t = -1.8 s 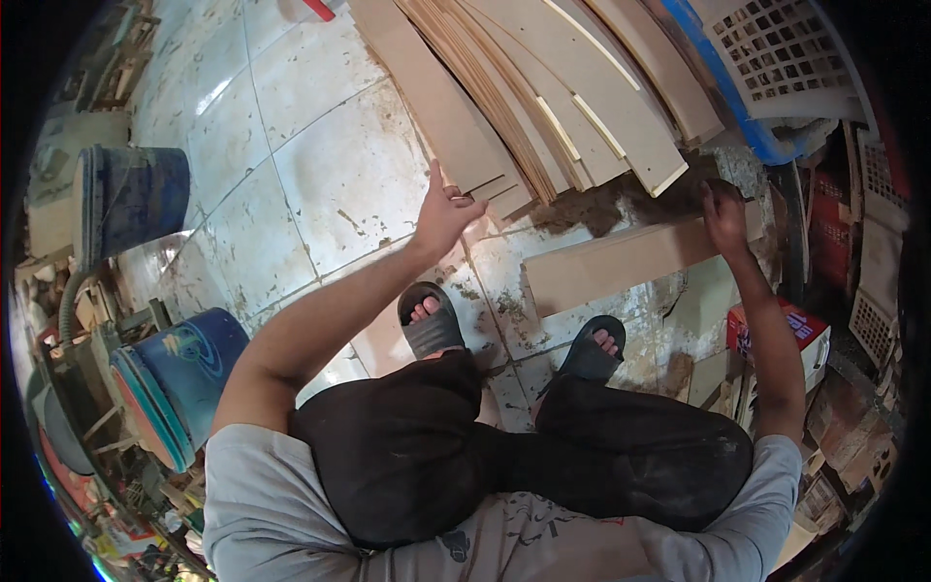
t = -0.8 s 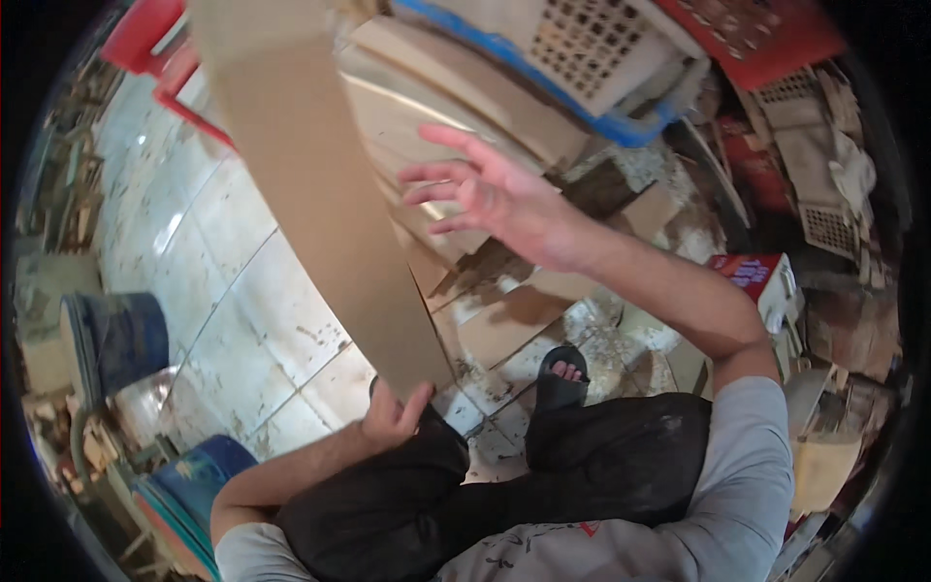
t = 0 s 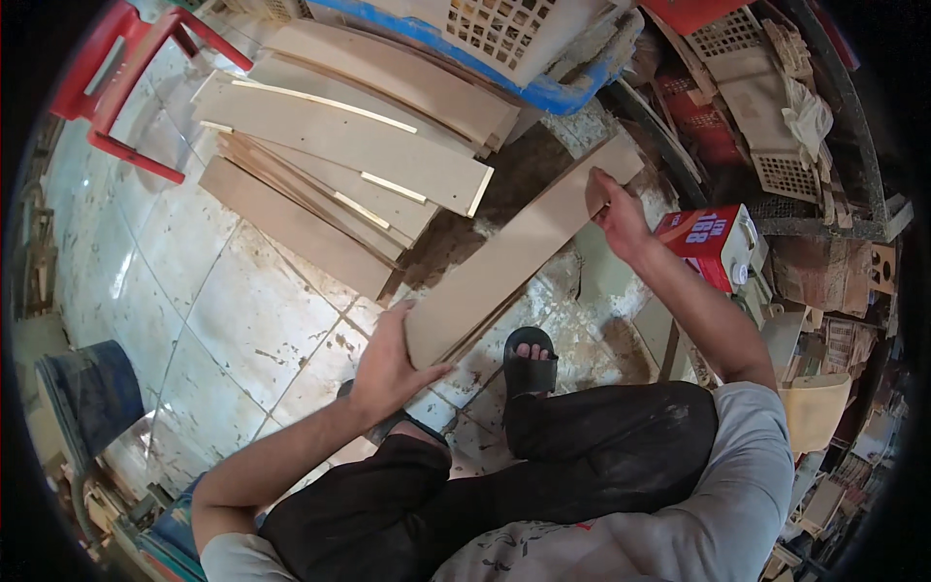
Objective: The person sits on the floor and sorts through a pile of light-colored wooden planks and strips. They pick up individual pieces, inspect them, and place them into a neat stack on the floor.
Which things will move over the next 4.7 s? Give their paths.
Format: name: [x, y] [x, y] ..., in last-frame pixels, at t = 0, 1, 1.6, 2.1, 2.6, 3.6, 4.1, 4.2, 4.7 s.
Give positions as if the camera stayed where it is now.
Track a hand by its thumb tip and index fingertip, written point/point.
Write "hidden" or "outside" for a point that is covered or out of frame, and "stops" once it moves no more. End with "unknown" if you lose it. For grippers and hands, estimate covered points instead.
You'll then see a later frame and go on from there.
bunch of plain wooden planks: [291, 227] [291, 227] [288, 226] [286, 224] [270, 235] [463, 293] [544, 250] [544, 248] [509, 271]
left hand: [438, 362]/[412, 304] [406, 310]/[354, 277] [384, 299]/[338, 265] [374, 298]/[336, 269] [313, 274]/[321, 271] [390, 450]/[378, 415] [456, 373]/[439, 301] [465, 362]/[450, 293] [394, 302]/[351, 266]
right hand: [600, 172]/[598, 171] [630, 161]/[626, 159] [617, 151]/[617, 143] [613, 151]/[617, 142] [613, 143]/[613, 133] [522, 193]/[496, 195] [629, 157]/[625, 160] [630, 160]/[627, 164] [628, 135]/[627, 132]

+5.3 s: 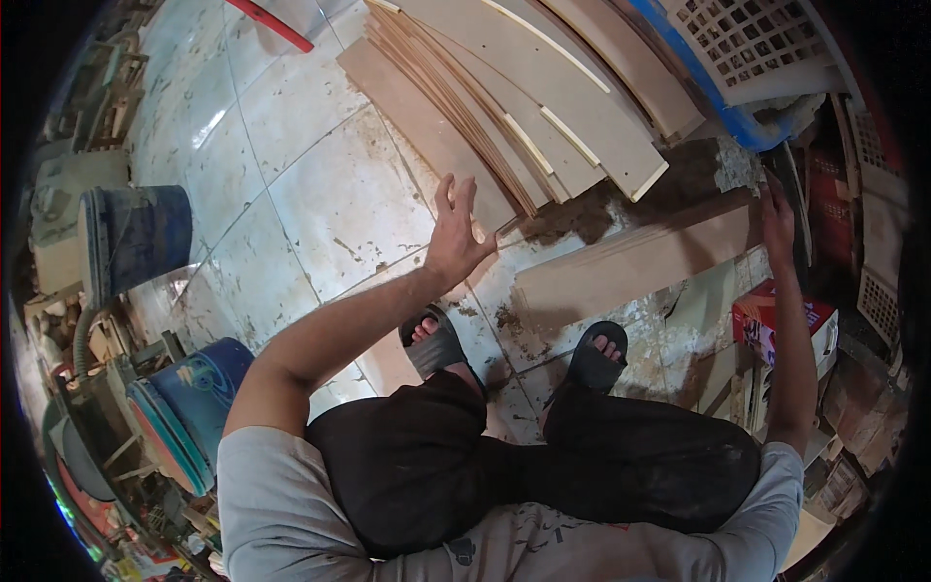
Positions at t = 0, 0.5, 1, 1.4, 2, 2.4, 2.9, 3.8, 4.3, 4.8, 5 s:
bunch of plain wooden planks: [426, 132] [421, 130] [425, 128] [418, 125] [384, 122] [264, 113] [543, 233] [664, 261] [658, 255] [646, 271] [646, 271]
left hand: [492, 235]/[469, 177] [486, 231]/[431, 185] [494, 237]/[442, 179] [472, 226]/[425, 187] [384, 171]/[406, 180] [279, 224]/[299, 215] [378, 348]/[380, 345] [535, 292]/[536, 279] [544, 293]/[530, 279] [522, 289]/[522, 264] [486, 244]/[477, 213]
right hand: [765, 184]/[764, 180] [761, 182]/[759, 178] [759, 182]/[757, 180] [759, 182]/[758, 183] [775, 181]/[769, 177] [714, 165]/[705, 166] [755, 200]/[651, 169] [775, 207]/[769, 217] [766, 188]/[758, 196] [753, 194]/[756, 181] [749, 178]/[750, 170]

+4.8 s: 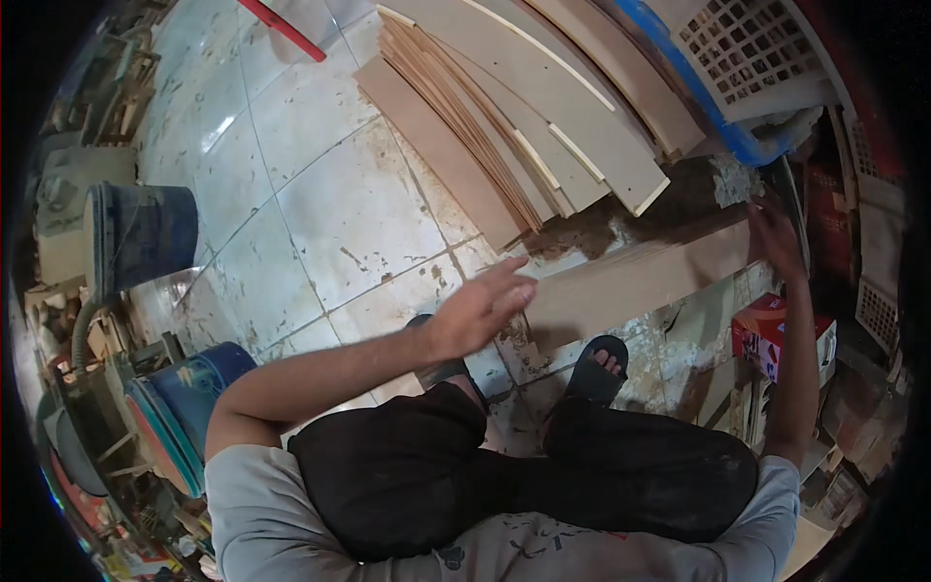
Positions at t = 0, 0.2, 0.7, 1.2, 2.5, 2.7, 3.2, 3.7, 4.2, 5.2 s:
bunch of plain wooden planks: [436, 150] [436, 150] [436, 150] [429, 142] [366, 163] [278, 154] [573, 276] [639, 307] [663, 284] [632, 301]
left hand: [527, 301]/[527, 277] [492, 257]/[483, 226] [496, 253]/[483, 212] [500, 252]/[483, 196] [361, 193]/[383, 207] [304, 219]/[324, 219] [389, 326]/[380, 316] [561, 341]/[561, 296] [559, 348]/[584, 271] [506, 255]/[487, 227]
right hand: [752, 207]/[755, 195] [748, 191]/[749, 184] [716, 191]/[718, 185] [715, 188]/[718, 186] [721, 182]/[721, 181] [733, 170]/[722, 168] [774, 218]/[647, 172] [750, 234]/[747, 220] [750, 203]/[756, 195] [719, 218]/[722, 216]

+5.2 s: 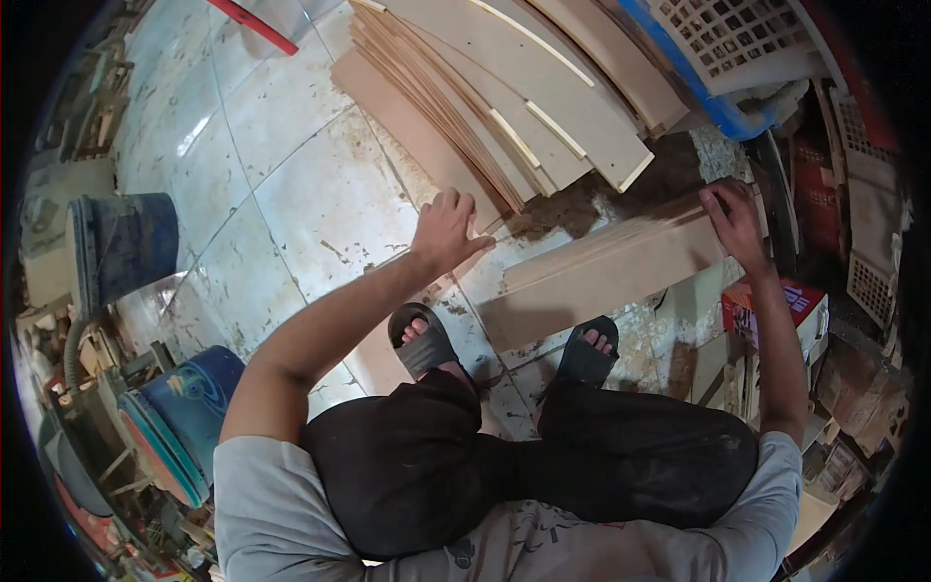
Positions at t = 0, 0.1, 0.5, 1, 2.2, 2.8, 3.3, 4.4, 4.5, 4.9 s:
bunch of plain wooden planks: [412, 138] [410, 138] [404, 134] [388, 129] [310, 156] [578, 277] [681, 275] [614, 289] stops
left hand: [488, 239]/[467, 211] [486, 234]/[467, 208] [479, 233]/[463, 201] [454, 218]/[446, 186] [364, 237]/[326, 213] [416, 356]/[417, 280] [554, 355]/[579, 265] [443, 251]/[467, 291] [453, 238]/[479, 278] [363, 165]/[407, 177]
right hand: [704, 194]/[707, 192] [703, 193]/[707, 191] [704, 193]/[708, 191] [704, 193]/[708, 193] [677, 174]/[680, 177] [679, 209]/[649, 174] [738, 191]/[744, 199] [681, 149]/[658, 158] [654, 147]/[631, 164] [692, 156]/[677, 156]

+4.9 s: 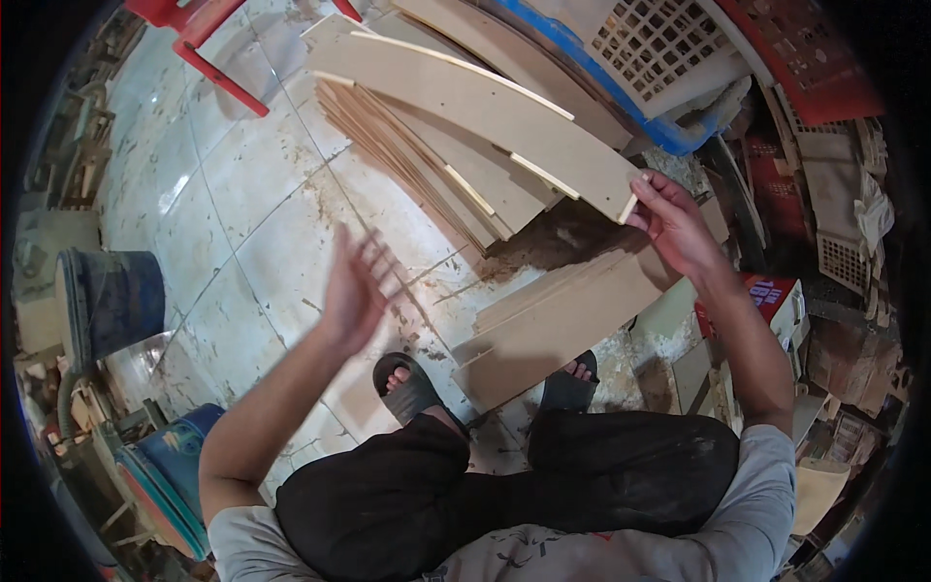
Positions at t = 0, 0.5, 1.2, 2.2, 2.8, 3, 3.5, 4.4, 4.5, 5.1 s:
wooden board with pale edge strips: [492, 112] [556, 232] [605, 310] stops
wooden board with pale edge strips: [454, 145] [454, 145] [454, 145] [469, 56] [503, 52] [515, 55] stops
bunch of plain wooden planks: hidden hidden hidden [428, 120] [428, 120] [428, 120] [428, 120] [429, 126] [428, 122] [371, 161]
left hand: [339, 224]/[380, 232] [316, 230]/[353, 223] [455, 283]/[433, 308] [435, 166]/[434, 126] [436, 175]/[487, 136] [440, 174]/[489, 133] [439, 178]/[483, 136] [437, 164]/[480, 136] [439, 161]/[483, 132] [383, 195]/[429, 162]
right hand: [642, 180]/[628, 182] [721, 219]/[713, 222] [680, 206]/[681, 200] [558, 173]/[557, 118] [567, 155]/[569, 110] [503, 185]/[505, 140] [483, 195]/[498, 139] [545, 149]/[554, 128] [547, 149]/[556, 130] [557, 141]/[550, 140]

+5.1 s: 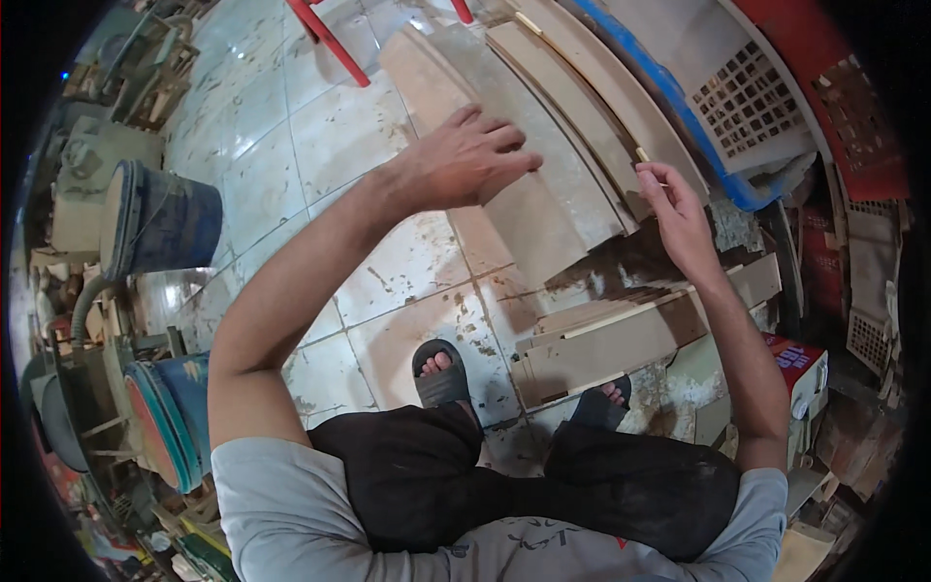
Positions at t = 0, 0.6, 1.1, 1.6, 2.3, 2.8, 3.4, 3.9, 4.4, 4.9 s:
bunch of plain wooden planks: [480, 153] [469, 207] stops
dusty whitish wooden planks: [538, 134] [538, 134] [538, 134] [538, 134] [519, 141] [517, 137] [462, 169] [467, 194] stops
left hand: [480, 187]/[533, 166] [479, 258]/[510, 244] [505, 182]/[526, 149] [521, 186]/[576, 157] [514, 186]/[569, 164] [516, 186]/[562, 165] [483, 207]/[513, 202] [481, 245]/[515, 231] [522, 210]/[573, 182] [523, 204]/[571, 175]
right hand: [646, 174]/[638, 172] [598, 194]/[602, 177] [607, 199]/[610, 180] [656, 193]/[654, 179] [658, 185]/[655, 176] [657, 179]/[654, 170] [648, 180]/[644, 172] [639, 185]/[634, 180] [623, 187]/[618, 182] [637, 191]/[632, 186]

